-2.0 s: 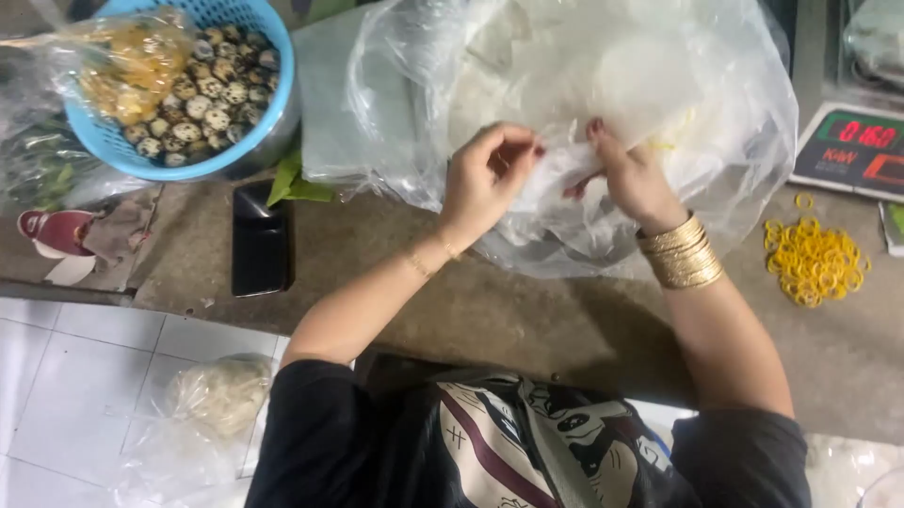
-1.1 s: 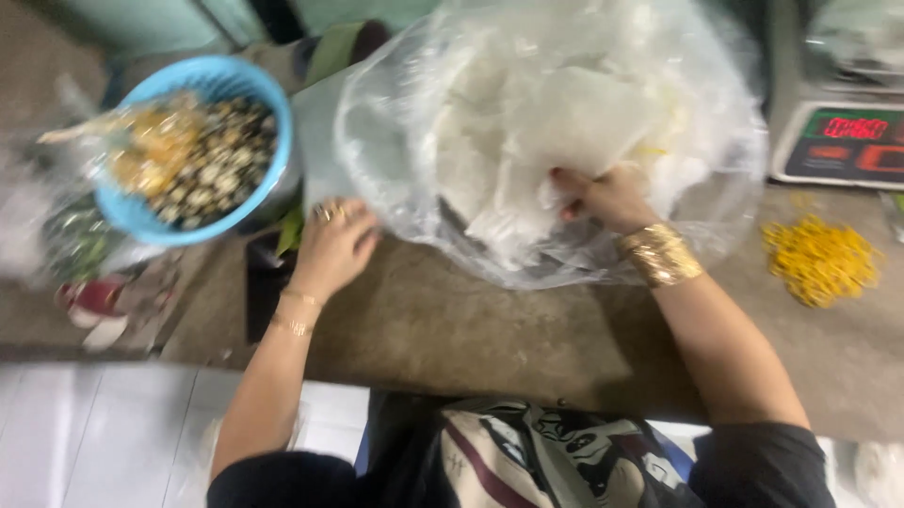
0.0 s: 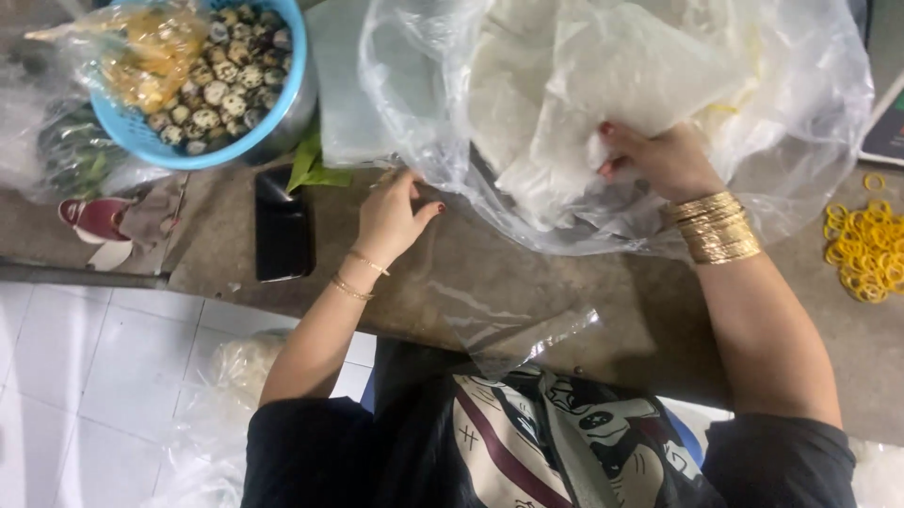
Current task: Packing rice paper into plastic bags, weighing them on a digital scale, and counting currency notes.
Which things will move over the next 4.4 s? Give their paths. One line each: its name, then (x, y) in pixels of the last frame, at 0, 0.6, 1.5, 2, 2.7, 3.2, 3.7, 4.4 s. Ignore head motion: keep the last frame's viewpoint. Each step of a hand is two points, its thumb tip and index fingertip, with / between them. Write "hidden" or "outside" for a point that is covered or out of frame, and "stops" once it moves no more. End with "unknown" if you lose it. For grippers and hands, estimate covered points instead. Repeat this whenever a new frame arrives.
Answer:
bunch of white rice paper sheets: (621, 85) (612, 147) (634, 104) (799, 34) (816, 67) (702, 73) (647, 122) (591, 182)
small clear plastic bag: (501, 303) (495, 295) (520, 161) (630, 185) (615, 202) (595, 201) (580, 221) (565, 212)
left hand: (439, 206)/(424, 186) (511, 219)/(530, 206) (555, 170)/(534, 163) (668, 125)/(679, 118) (671, 143)/(688, 124) (618, 106)/(627, 105) (616, 118)/(620, 122) (610, 120)/(618, 121)
right hand: (609, 132)/(615, 114) (595, 217)/(589, 177) (680, 171)/(672, 130) (726, 99)/(717, 86) (657, 132)/(655, 132) (670, 167)/(665, 134) (667, 156)/(665, 177) (680, 190)/(706, 189)

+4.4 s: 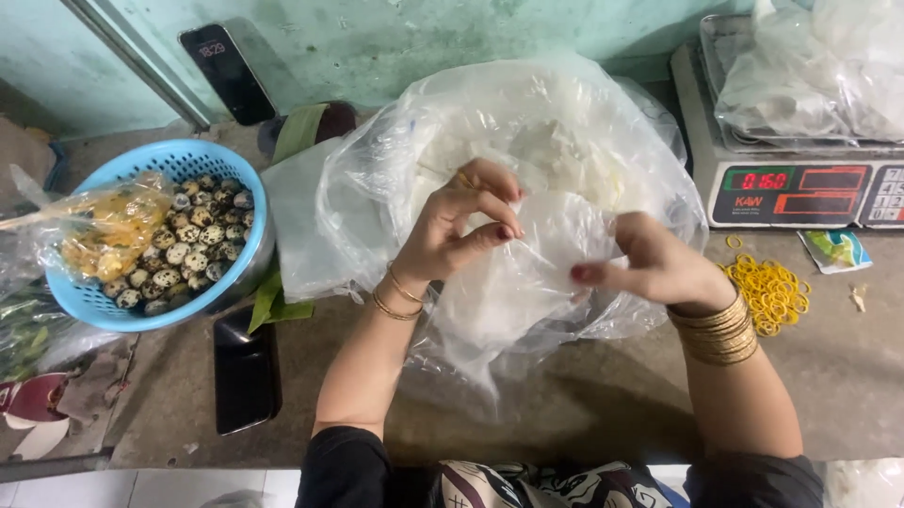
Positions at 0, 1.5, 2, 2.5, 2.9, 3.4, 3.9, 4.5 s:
bunch of white rice paper sheets: (516, 275) (859, 48) (881, 63) (823, 64) stops
small clear plastic bag: (501, 303) (867, 46) (891, 61) (826, 62) stops
thin rice paper sheet: hidden hidden hidden hidden (528, 239) (502, 190) (514, 192) (553, 209)
left hand: (512, 232)/(518, 232) (481, 212)/(489, 195) (490, 208)/(496, 195) (504, 203)/(506, 198) (521, 264)/(511, 231) (470, 166)/(478, 177) (494, 169)/(497, 176) (519, 195)/(517, 195)
right hand: (580, 271)/(598, 268) outside outside (852, 43)/(843, 100) (572, 308)/(573, 271) (576, 248)/(576, 243) (565, 250)/(570, 209) (579, 201)/(595, 205)

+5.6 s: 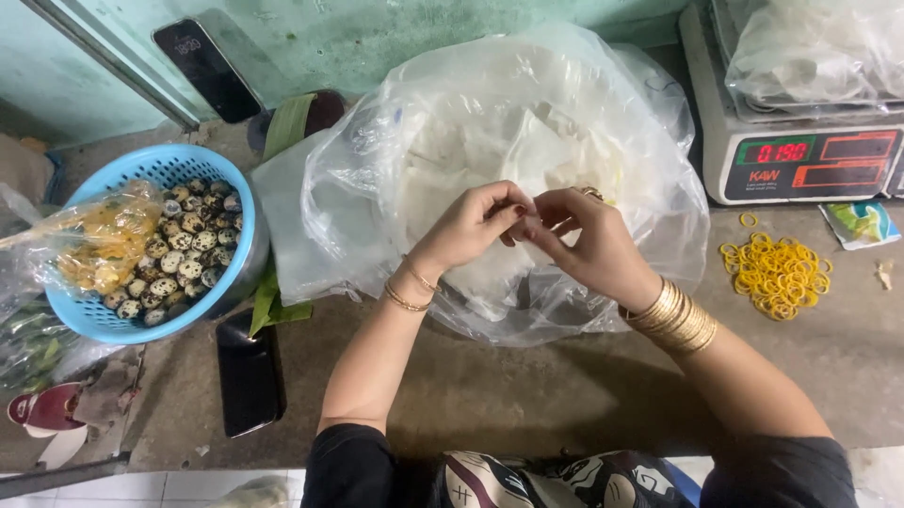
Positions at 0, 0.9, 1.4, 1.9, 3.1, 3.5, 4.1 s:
thin rice paper sheet: (525, 198) (528, 187) (578, 130) (562, 209) outside hidden hidden
left hand: (525, 205)/(533, 213) (475, 194)/(472, 191) (373, 148)/(368, 154) (547, 212)/(530, 187) (524, 192)/(543, 180) (531, 200)/(543, 195) (536, 205)/(547, 202)
right hand: (518, 239)/(528, 204) (597, 168)/(581, 174) (725, 113)/(719, 115) (622, 177)/(606, 163) outside unknown

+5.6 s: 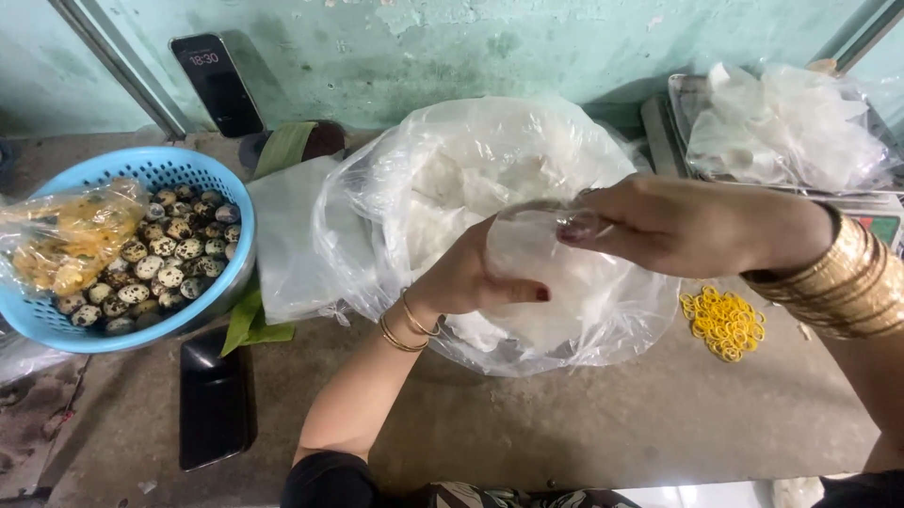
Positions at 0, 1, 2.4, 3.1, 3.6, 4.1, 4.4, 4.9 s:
bunch of white rice paper sheets: (558, 289) (763, 118) (789, 274) (733, 416) (779, 406) (774, 384) (662, 418) (654, 408)
small clear plastic bag: (554, 275) (781, 107) (895, 253) (720, 382) (727, 382) (727, 376) (636, 415) (632, 406)
left hand: (545, 291)/(553, 210) (500, 221)/(494, 176) (544, 257)/(545, 223) (636, 352)/(628, 355) (664, 331)/(679, 331) (712, 353)/(725, 339) (631, 330)/(636, 328) (619, 315)/(619, 312)
right hand: (582, 234)/(588, 256) (848, 51)/(823, 61) (877, 150)/(868, 151) (760, 373)/(759, 364) (754, 363)/(750, 341) (736, 364)/(754, 302) (666, 358)/(668, 354) (719, 322)/(717, 310)

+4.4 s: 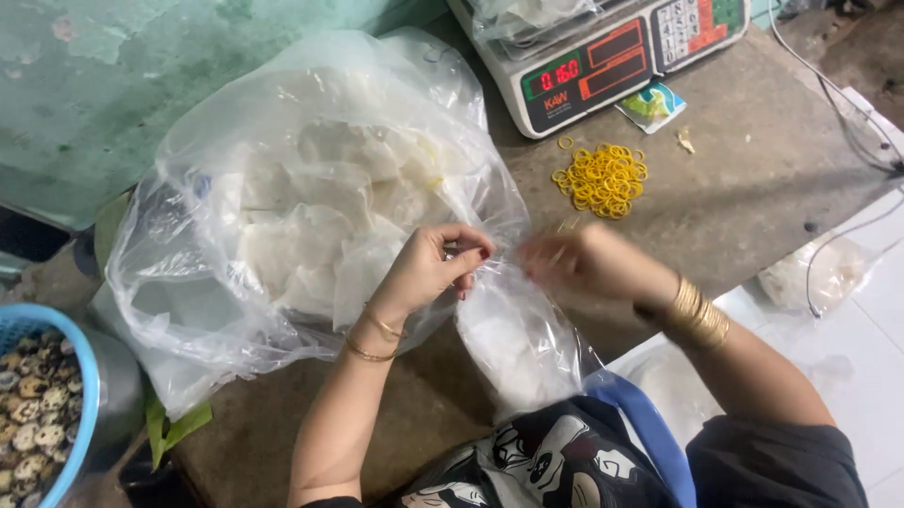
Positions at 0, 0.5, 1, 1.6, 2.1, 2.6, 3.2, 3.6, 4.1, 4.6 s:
bunch of white rice paper sheets: (511, 346) (514, 334) (548, 339) (557, 349) (537, 344) (562, 344) (511, 358) (531, 328) (883, 434) hidden
small clear plastic bag: (517, 336) (519, 326) (548, 327) (555, 340) (536, 338) (564, 335) (515, 346) (530, 320) (887, 424) hidden
yellow rubber band: hidden (592, 179) (536, 244) (527, 239) (517, 259) (561, 275) (520, 289) (504, 260) hidden hidden
left hand: (487, 252)/(493, 247) (477, 240)/(480, 234) (513, 242)/(522, 237) (530, 258)/(520, 230) (498, 251)/(501, 222) (524, 276)/(524, 264) (522, 286)/(518, 273) (509, 262)/(502, 257) (573, 311)/(575, 302) (564, 298)/(565, 294)
right hand: (538, 257)/(540, 251) (595, 183)/(587, 172) (536, 240)/(541, 247) (514, 278)/(519, 232) (531, 294)/(531, 273) (600, 303)/(604, 299) (536, 286)/(531, 302) (525, 347)/(549, 255) (883, 422)/outside (627, 395)/(642, 388)

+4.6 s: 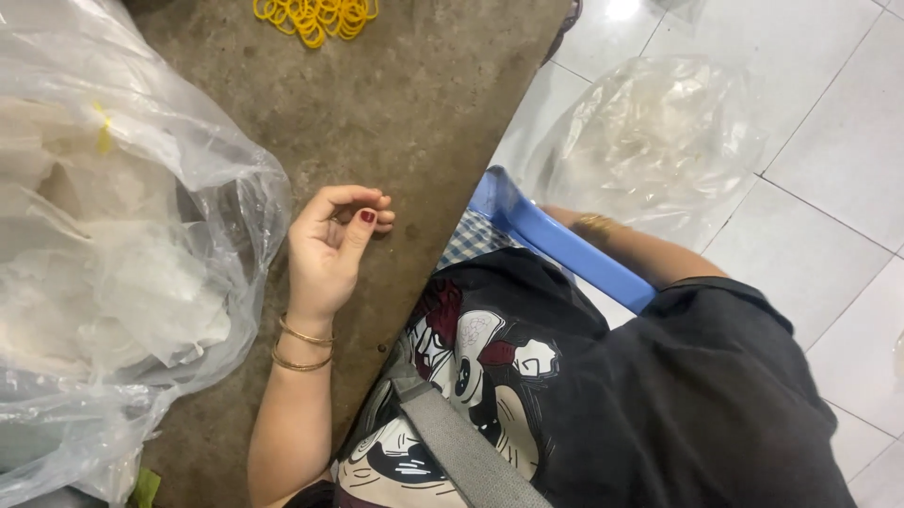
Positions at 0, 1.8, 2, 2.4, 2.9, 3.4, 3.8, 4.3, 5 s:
large clear bag of rice paper: (113, 233) (113, 233) (113, 233) (46, 244) outside outside stops
stack of banknotes: hidden hidden hidden (336, 134) (119, 295) (132, 351) (129, 359) (112, 364) (108, 365)
left hand: (370, 209)/(375, 196) (373, 215)/(381, 204) (357, 213)/(364, 203) (138, 281)/(150, 279) outside (162, 342)/(165, 313) (128, 374)/(124, 355) (100, 380)/(89, 356) (88, 385)/(74, 368)

